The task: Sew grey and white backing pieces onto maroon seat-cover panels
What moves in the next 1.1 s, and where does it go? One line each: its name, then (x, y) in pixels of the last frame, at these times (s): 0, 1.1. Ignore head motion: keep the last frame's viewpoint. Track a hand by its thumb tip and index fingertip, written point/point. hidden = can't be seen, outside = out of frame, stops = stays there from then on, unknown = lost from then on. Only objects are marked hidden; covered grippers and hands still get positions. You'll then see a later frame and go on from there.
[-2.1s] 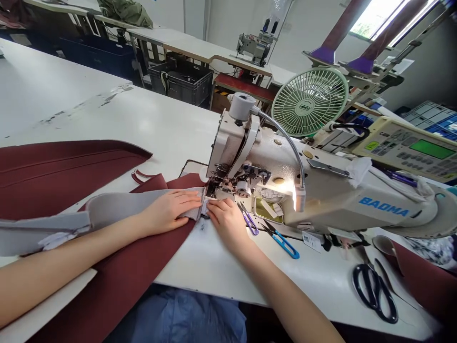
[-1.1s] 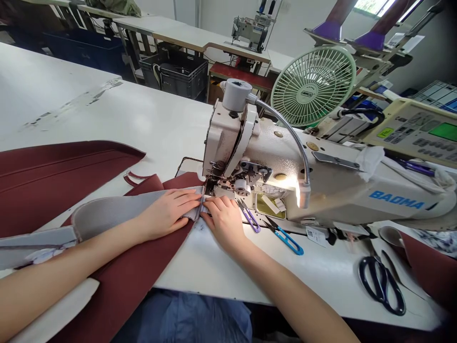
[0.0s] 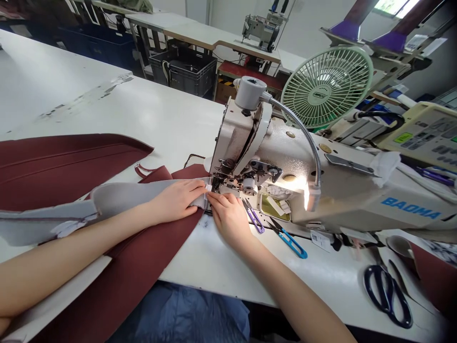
grey-backed maroon piece: (104, 200) (112, 189)
left hand: (195, 203)/(207, 193) (205, 195)/(213, 189)

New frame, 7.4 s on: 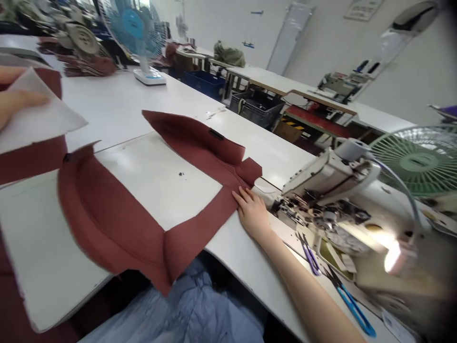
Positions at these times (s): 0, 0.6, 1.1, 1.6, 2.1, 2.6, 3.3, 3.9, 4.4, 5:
maroon seat-cover panel: (218, 195) (223, 163) (226, 163) (227, 172) (230, 172) (233, 173) (236, 173) (241, 171) (245, 168) (248, 166)
white-backed maroon piece: hidden (200, 255) (201, 239) (210, 246) (214, 242) (222, 245) (223, 242) (230, 243) (232, 242) (240, 236)
right hand: (241, 205)/(233, 193) (249, 217)/(245, 210) (249, 224)/(247, 221) (254, 235)/(255, 232) (260, 235)/(261, 236) (265, 240)/(264, 238) (265, 240)/(265, 238) (263, 250)/(258, 247) (263, 248)/(262, 242) (256, 266)/(254, 269)

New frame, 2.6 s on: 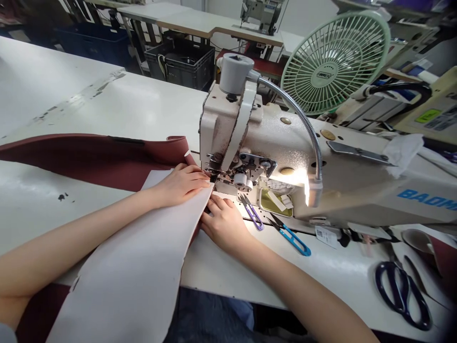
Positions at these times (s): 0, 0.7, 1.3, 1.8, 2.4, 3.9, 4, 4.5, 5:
maroon seat-cover panel: (121, 162) (124, 159) (124, 155) (129, 148) (128, 144) (141, 142) (134, 141) (116, 141) (119, 140)
white-backed maroon piece: (136, 262) (138, 258) (146, 254) (150, 250) (160, 237) (164, 220) (167, 224) (168, 208) (170, 206)
small white label: (326, 236) (326, 236) (326, 236) (326, 236) (326, 236) (328, 235) (315, 241) hidden hidden
left hand: (202, 186)/(210, 185) (202, 185)/(209, 186) (198, 195)/(213, 191) (198, 193)/(212, 196) (191, 208)/(206, 212) (199, 207)/(205, 205) (199, 206)/(205, 206) (195, 202)/(208, 187) (195, 199)/(211, 191)
right hand: (200, 220)/(202, 216) (201, 219)/(202, 216) (197, 234)/(195, 231) (202, 229)/(200, 222) (193, 255)/(194, 259) (333, 249)/(327, 243) (323, 247)/(316, 241) (201, 199)/(202, 195) (207, 223)/(201, 212)

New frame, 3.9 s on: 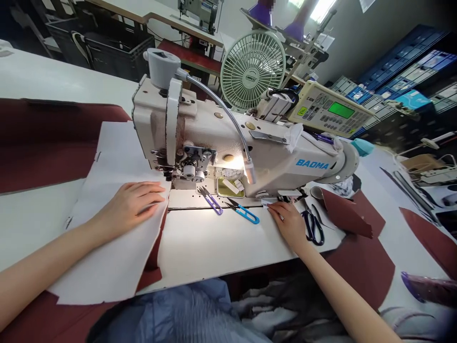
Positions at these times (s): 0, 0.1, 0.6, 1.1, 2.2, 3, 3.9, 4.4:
maroon seat-cover panel: (61, 143) (48, 142) (13, 144) (18, 141) (8, 139) (13, 145) (29, 126) (25, 116)
white-backed maroon piece: (114, 229) (119, 232) (117, 215) (121, 211) (124, 176) (123, 174) (131, 143) (132, 130)
small white label: (268, 202) (260, 208) hidden hidden hidden hidden hidden hidden
left hand: (157, 206)/(164, 203) (157, 204)/(163, 203) (152, 202)/(164, 183) (152, 199)/(168, 187) (152, 195)/(164, 184) (148, 231)/(164, 219) (155, 192)/(163, 193) (159, 187)/(163, 186)
right hand: (272, 210)/(269, 208) (265, 211)/(261, 208) (158, 197)/(159, 194) (168, 219)/(160, 209) (164, 246)/(155, 226) (164, 240)/(162, 242) (166, 211)/(163, 200) (165, 206)/(162, 190)

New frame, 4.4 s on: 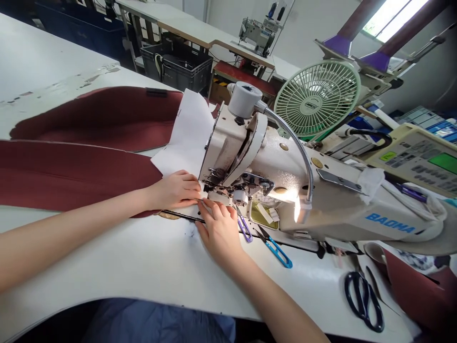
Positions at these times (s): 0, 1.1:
maroon seat-cover panel: (121, 124) (112, 119)
left hand: (197, 199)/(200, 199) (201, 189)/(202, 191)

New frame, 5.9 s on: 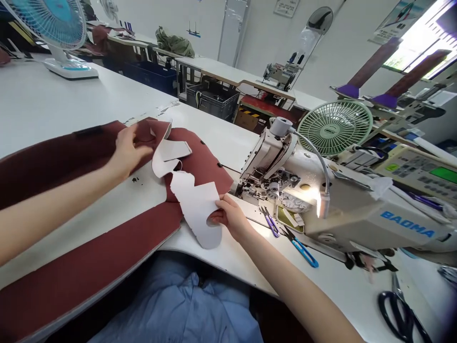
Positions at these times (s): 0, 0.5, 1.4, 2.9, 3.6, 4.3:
maroon seat-cover panel: (161, 205) (174, 201) (200, 217) (204, 219) (204, 217) (209, 211)
white-backed maroon piece: (182, 181) (172, 157) (173, 167) (175, 171) (175, 170) (179, 172)
left hand: (157, 146)/(152, 131) (197, 173)/(206, 176) (236, 193)/(242, 196) (233, 192)/(237, 199) (233, 191)/(238, 198) (240, 191)/(241, 195)
right hand: (214, 201)/(215, 202) (215, 205)/(210, 194) (223, 221)/(214, 211) (225, 220)/(218, 209) (225, 224)/(220, 209) (231, 222)/(225, 206)

